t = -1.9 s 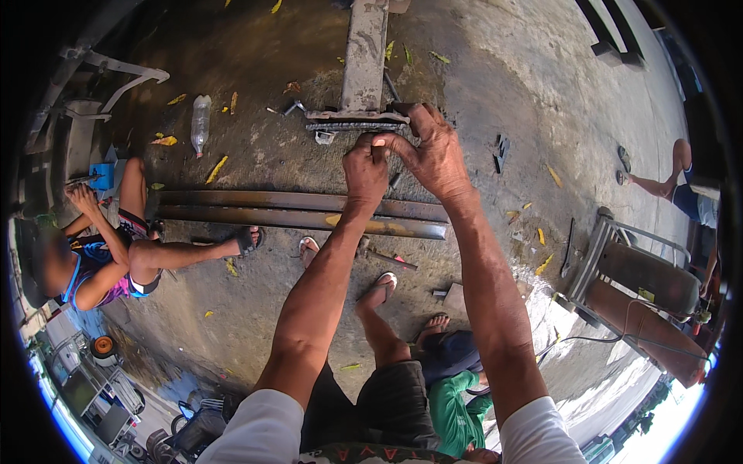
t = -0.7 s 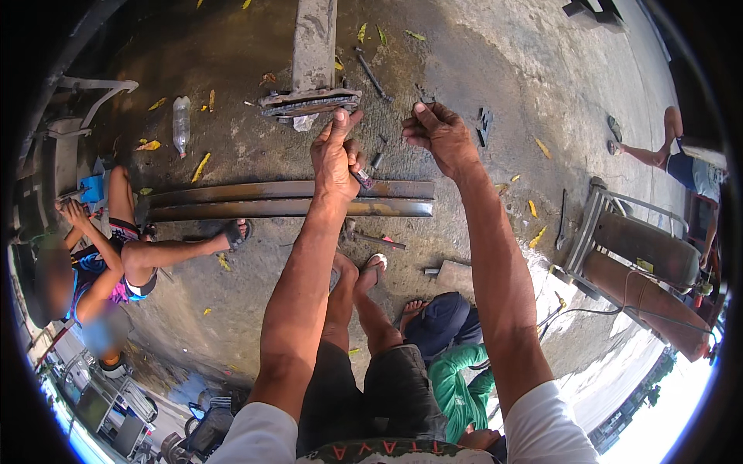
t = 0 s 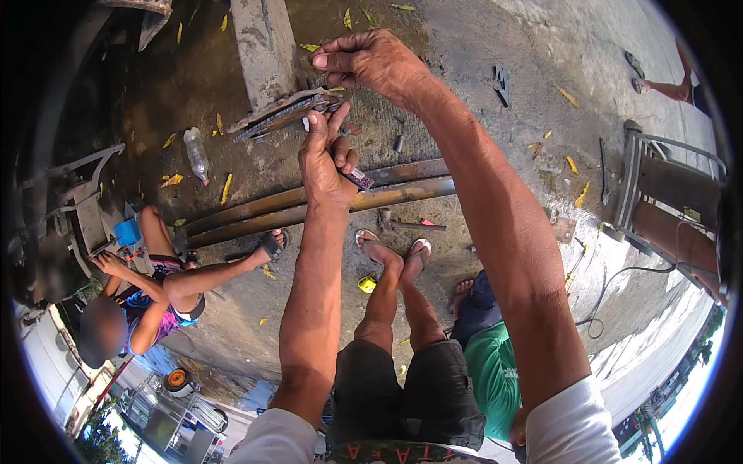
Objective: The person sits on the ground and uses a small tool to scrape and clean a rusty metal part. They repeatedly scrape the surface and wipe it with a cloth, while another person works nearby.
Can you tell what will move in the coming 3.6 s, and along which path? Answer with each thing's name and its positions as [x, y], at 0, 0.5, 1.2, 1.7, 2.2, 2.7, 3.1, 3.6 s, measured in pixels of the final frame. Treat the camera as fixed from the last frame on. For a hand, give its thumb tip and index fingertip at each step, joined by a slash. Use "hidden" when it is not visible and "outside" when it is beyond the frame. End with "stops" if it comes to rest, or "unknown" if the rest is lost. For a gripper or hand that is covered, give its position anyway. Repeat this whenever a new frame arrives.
right hand: [313, 66]/[319, 63] [294, 87]/[306, 83] [297, 84]/[305, 82] [298, 79]/[304, 79] [299, 79]/[312, 81] [298, 73]/[313, 85] [299, 66]/[314, 83] [291, 62]/[297, 86]

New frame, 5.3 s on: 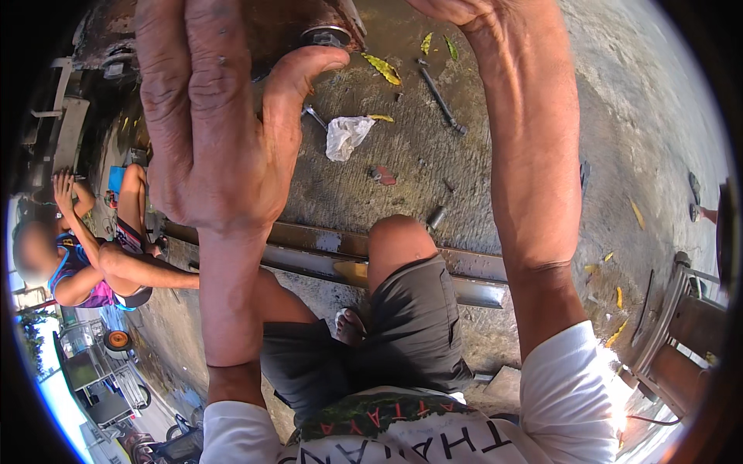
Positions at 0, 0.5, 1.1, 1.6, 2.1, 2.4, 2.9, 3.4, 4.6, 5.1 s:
purple patterned lighter: hidden hidden [313, 86] [366, 61] [370, 69] [348, 83] hidden hidden hidden hidden
small steel nut: hidden hidden hidden hidden [342, 164] [381, 143] hidden hidden hidden hidden
left hand: [324, 40]/outside [312, 39]/outside [417, 44]/outside [454, 82]/outside [448, 92]/[424, 1] [446, 82]/outside [343, 68]/outside [337, 74]/outside [316, 57]/outside [326, 48]/outside

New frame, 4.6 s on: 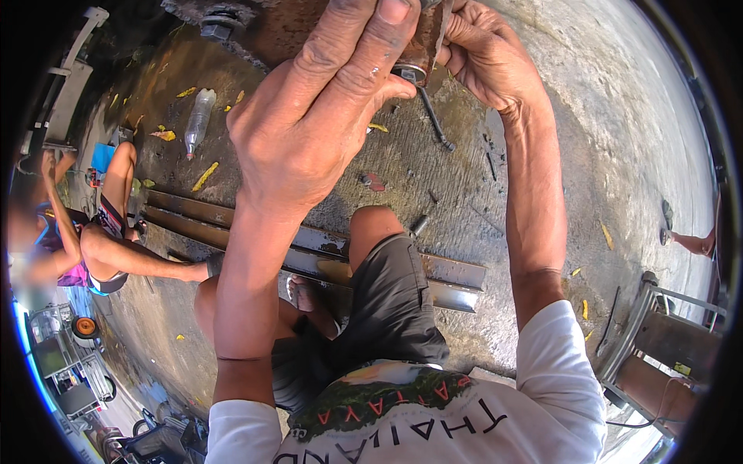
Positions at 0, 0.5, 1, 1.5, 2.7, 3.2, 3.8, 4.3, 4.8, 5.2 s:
left hand: [365, 74]/[388, 3] [376, 69]/outside [419, 58]/[453, 24] [439, 71]/[484, 37] [439, 61]/[478, 30] [442, 66]/[480, 34] [438, 66]/[479, 42] [439, 65]/[479, 41] [447, 65]/[483, 40] [444, 67]/[488, 37]
right hand: [429, 6]/outside [431, 19]/[404, 17] [471, 19]/[446, 0] [466, 14]/outside [478, 9]/outside [483, 9]/[461, 0] [492, 8]/outside [492, 5]/outside stops

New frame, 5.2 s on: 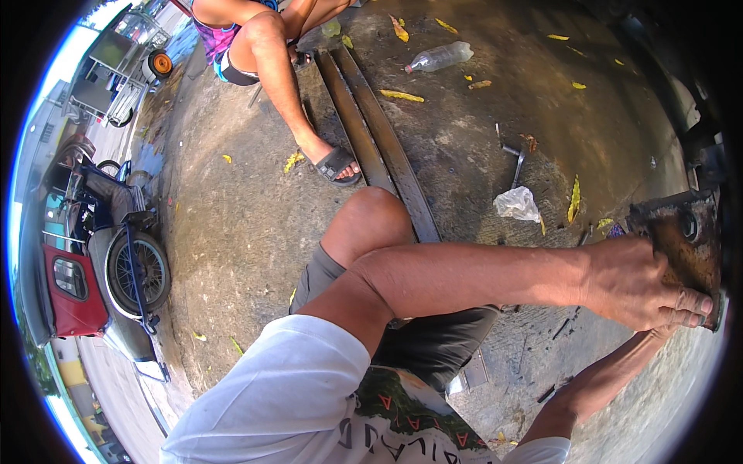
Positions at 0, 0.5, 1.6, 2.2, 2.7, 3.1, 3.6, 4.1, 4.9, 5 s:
purple patterned lighter: [614, 231] [616, 231] [620, 255] [622, 254] [609, 253] hidden hidden hidden hidden hidden
small steel nut: hidden hidden hidden [439, 164] [468, 205] hidden hidden hidden hidden hidden
left hand: [660, 305]/[679, 319] [660, 305]/[678, 318] [661, 339]/[682, 313] [625, 299]/[639, 275] [648, 324]/[658, 303] [671, 302]/[692, 298] [672, 289]/[686, 278] [681, 290]/[687, 279] [688, 282]/[694, 267] [689, 288]/[695, 274]
right hand: [685, 275]/[681, 252] [686, 275]/[682, 252] [504, 226]/[500, 224] [432, 175]/[430, 176] [475, 207]/[477, 205] [582, 276]/[579, 270] [697, 273]/[698, 248] [693, 278]/[699, 249] [712, 245]/[688, 266] [718, 236]/[686, 266]

